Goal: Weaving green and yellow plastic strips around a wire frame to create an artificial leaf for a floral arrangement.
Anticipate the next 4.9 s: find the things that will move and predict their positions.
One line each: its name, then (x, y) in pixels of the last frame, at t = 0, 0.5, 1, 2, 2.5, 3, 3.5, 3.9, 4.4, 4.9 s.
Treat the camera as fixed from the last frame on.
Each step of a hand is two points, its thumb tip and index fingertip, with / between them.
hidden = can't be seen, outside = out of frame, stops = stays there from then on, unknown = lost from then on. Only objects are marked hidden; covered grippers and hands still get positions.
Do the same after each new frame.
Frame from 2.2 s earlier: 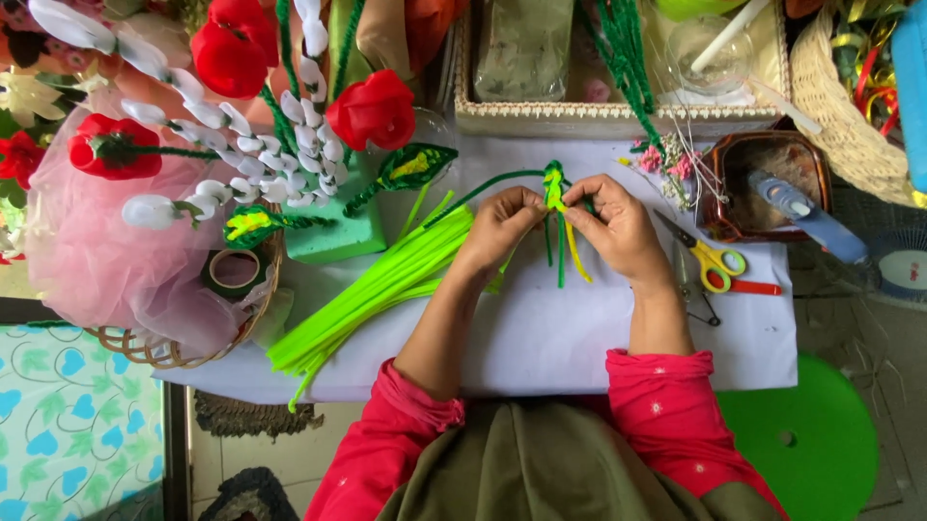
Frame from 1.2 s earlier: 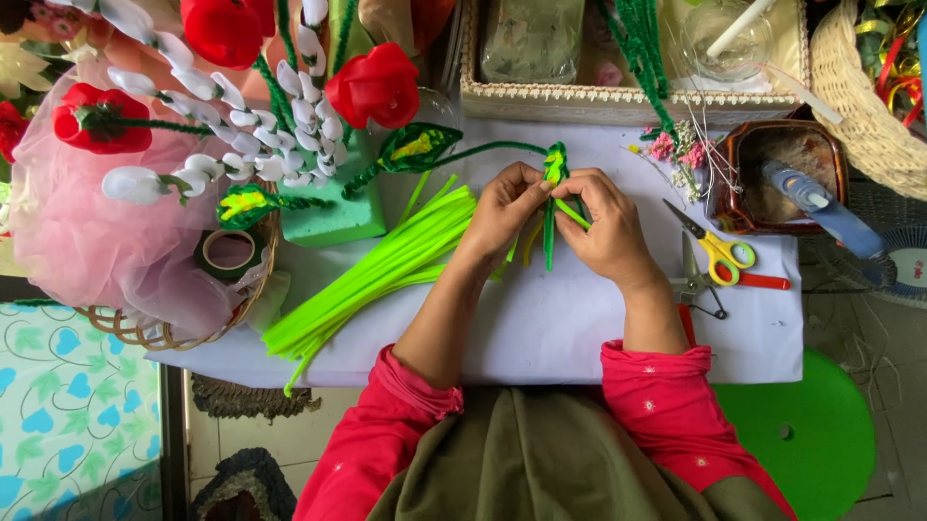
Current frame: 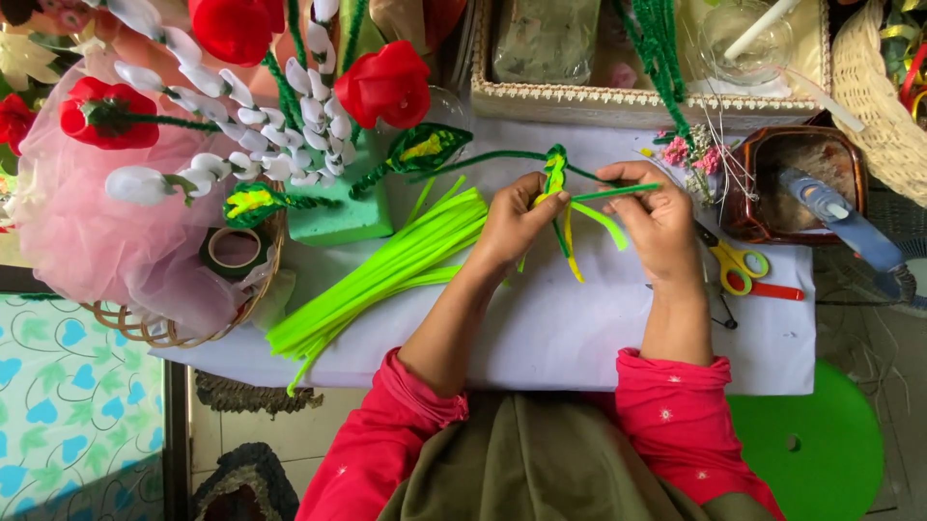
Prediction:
partly woven green and yellow pipe-cleaner leaf with loose strands: (555, 178) (547, 176) (557, 179) (569, 181) (571, 181) (581, 196) stops
left hand: (568, 195)/(559, 202) (555, 187)/(552, 198) (570, 194)/(564, 204) (566, 182)/(571, 196) (572, 189)/(575, 180) (571, 199)/(571, 200) (576, 211)/(575, 213) (578, 203)/(571, 212) (570, 193)/(571, 207) (578, 196)/(574, 193)
right hand: (608, 191)/(605, 174) (585, 187)/(584, 185) (583, 202)/(577, 200) (575, 218)/(579, 211) (597, 187)/(586, 186) (574, 219)/(577, 202) (577, 223)/(587, 200) (576, 221)/(584, 203) (580, 212)/(592, 200) (575, 215)/(585, 203)

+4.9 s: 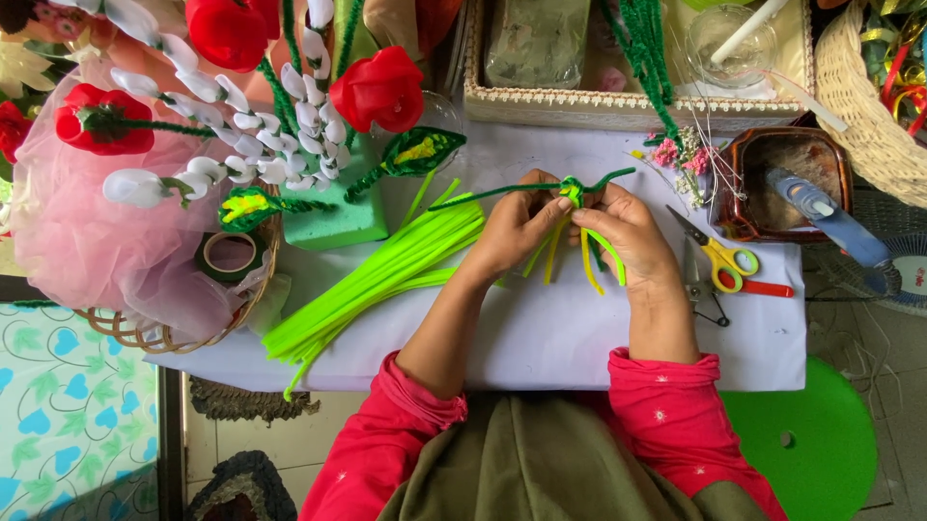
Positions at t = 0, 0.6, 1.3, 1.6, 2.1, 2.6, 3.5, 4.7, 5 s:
partly woven green and yellow pipe-cleaner leaf with loose strands: (571, 197) (566, 199) (568, 196) (566, 199) (558, 193) (551, 186) (548, 185) (552, 196) (560, 196)
left hand: (569, 195)/(565, 193) (571, 203)/(566, 219) (565, 196)/(555, 210) (572, 197)/(565, 214) (557, 188)/(558, 206) (548, 183)/(541, 200) (548, 183)/(548, 204) (552, 188)/(550, 206) (562, 198)/(552, 212)
right hand: (567, 214)/(576, 202) (563, 218)/(570, 201) (564, 218)/(564, 197) (561, 217)/(571, 203) (566, 209)/(565, 198) (562, 223)/(570, 216) (594, 190)/(590, 191) (579, 213)/(568, 208) (568, 203)/(568, 202)

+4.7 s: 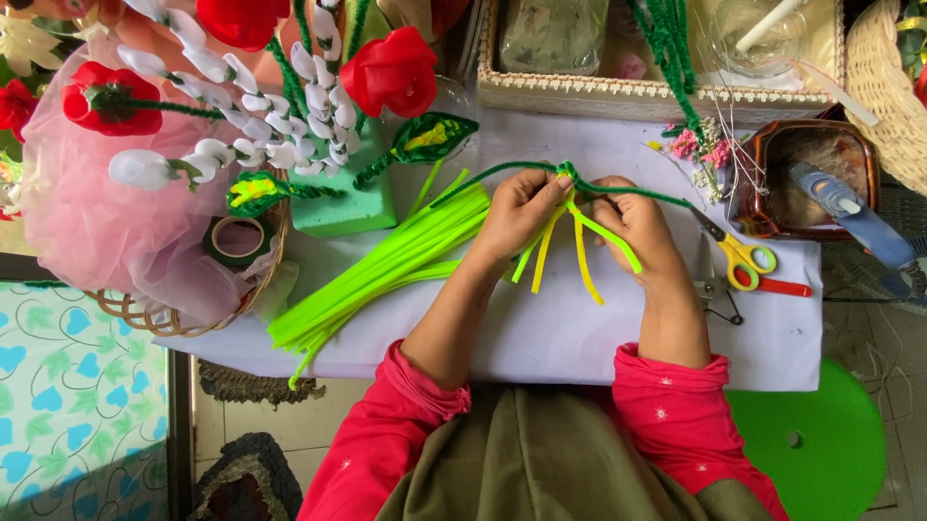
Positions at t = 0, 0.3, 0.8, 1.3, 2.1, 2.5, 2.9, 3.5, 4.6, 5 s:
partly woven green and yellow pipe-cleaner leaf with loose strands: (566, 187) (574, 187) (582, 190) (587, 185) (582, 187) (587, 186) (594, 185) (592, 185) (581, 190) (572, 183)
left hand: (567, 178)/(564, 197) (576, 188)/(565, 203) (569, 181)/(570, 208) (582, 191)/(574, 201) (579, 201)/(577, 204) (578, 201)/(583, 199) (576, 197)/(574, 198) (585, 192)/(584, 195) (578, 203)/(571, 204) (580, 196)/(575, 202)
right hand: (593, 205)/(582, 199) (583, 194)/(582, 193) (589, 189)/(593, 195) (582, 194)/(592, 188) (593, 189)/(598, 186) (596, 190)/(599, 182) (587, 197)/(595, 189) (587, 197)/(590, 191) (589, 196)/(594, 190) (589, 203)/(586, 192)

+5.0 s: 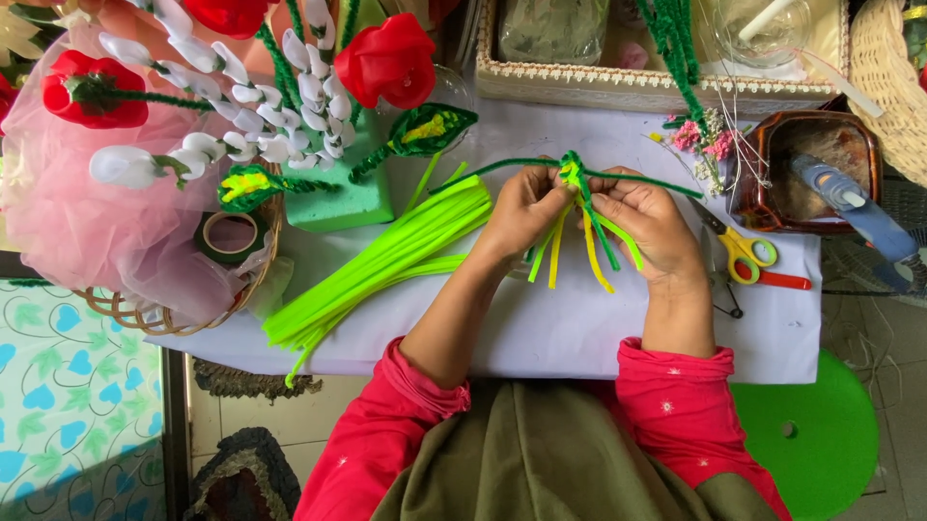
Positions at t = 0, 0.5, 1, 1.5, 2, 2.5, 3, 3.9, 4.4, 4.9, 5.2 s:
partly woven green and yellow pipe-cleaner leaf with loose strands: (572, 178) (571, 175) (574, 175) (575, 181) (590, 177) (600, 173) (604, 167) (583, 174) stops
left hand: (580, 192)/(575, 197) (580, 182)/(571, 186) (588, 190)/(581, 190) (573, 193)/(565, 195) (595, 196)/(586, 187) (570, 181)/(570, 173) (584, 186)/(582, 176) (569, 181)/(566, 182) (584, 184)/(581, 191) (586, 183)/(580, 187) (587, 184)/(579, 184)
right hand: (589, 198)/(587, 187) (586, 204)/(584, 188) (596, 197)/(593, 189) (581, 199)/(588, 191) (586, 192)/(592, 178) (592, 192)/(589, 181) (596, 181)/(595, 165) (577, 194)/(589, 185) stops

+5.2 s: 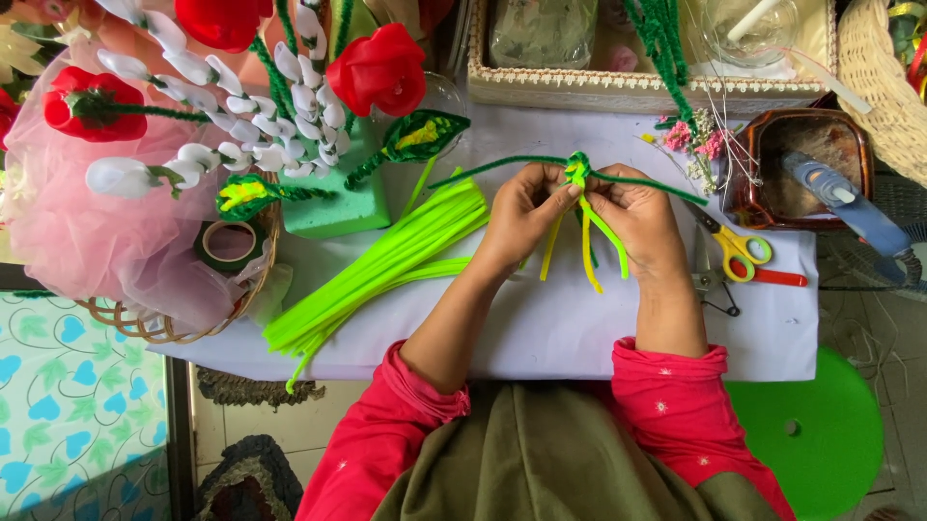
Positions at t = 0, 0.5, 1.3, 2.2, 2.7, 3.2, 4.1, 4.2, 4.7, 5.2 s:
left hand: (579, 185)/(571, 185) (564, 178)/(569, 178) (572, 180)/(574, 179) (565, 185)/(567, 182) (568, 181)/(571, 176) (562, 176)/(566, 187) (563, 183)/(570, 188) (557, 183)/(567, 188) (564, 182)/(554, 202) (573, 179)/(564, 187)
right hand: (575, 191)/(583, 185) (581, 194)/(588, 185) (582, 185)/(592, 178) (581, 191)/(583, 175) (581, 194)/(585, 176) (580, 194)/(581, 185) (571, 209)/(579, 194) (574, 205)/(583, 193) (571, 212)/(579, 201) (584, 201)/(588, 193)

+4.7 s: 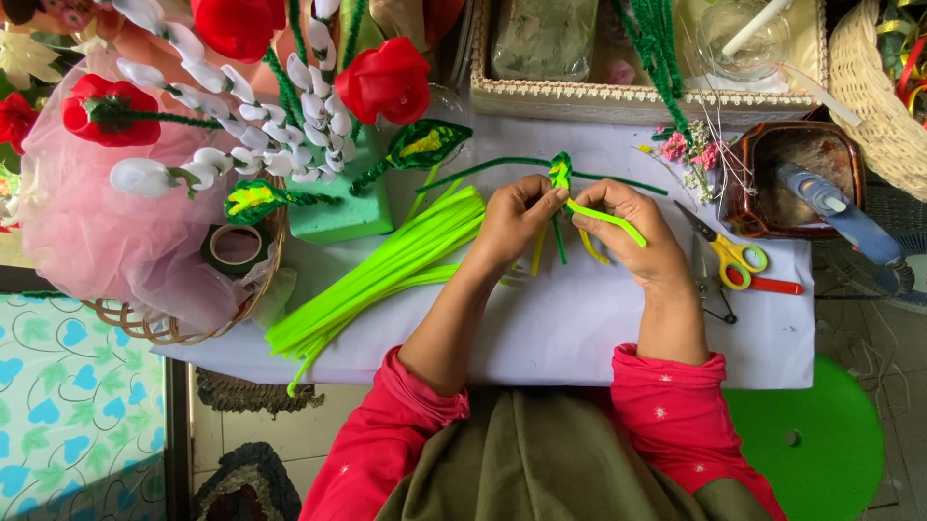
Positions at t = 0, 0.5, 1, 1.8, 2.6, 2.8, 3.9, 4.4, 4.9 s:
partly woven green and yellow pipe-cleaner leaf with loose strands: (561, 181) (579, 177) (568, 178) (576, 176) (577, 181) (577, 179) (587, 177) (585, 175) (569, 171)
left hand: (565, 190)/(555, 209) (574, 186)/(565, 195) (566, 190)/(553, 200) (570, 181)/(573, 193) (570, 189)/(578, 179) (566, 188)/(567, 184) (577, 195)/(576, 190) (580, 194)/(577, 188) (567, 184)/(568, 179)
right hand: (571, 219)/(579, 208) (584, 208)/(588, 200) (591, 202)/(583, 201) (582, 203)/(587, 196) (579, 194)/(585, 179) (577, 193)/(582, 178) (579, 186)/(591, 179) (579, 185)/(591, 178) (596, 180)/(606, 158)

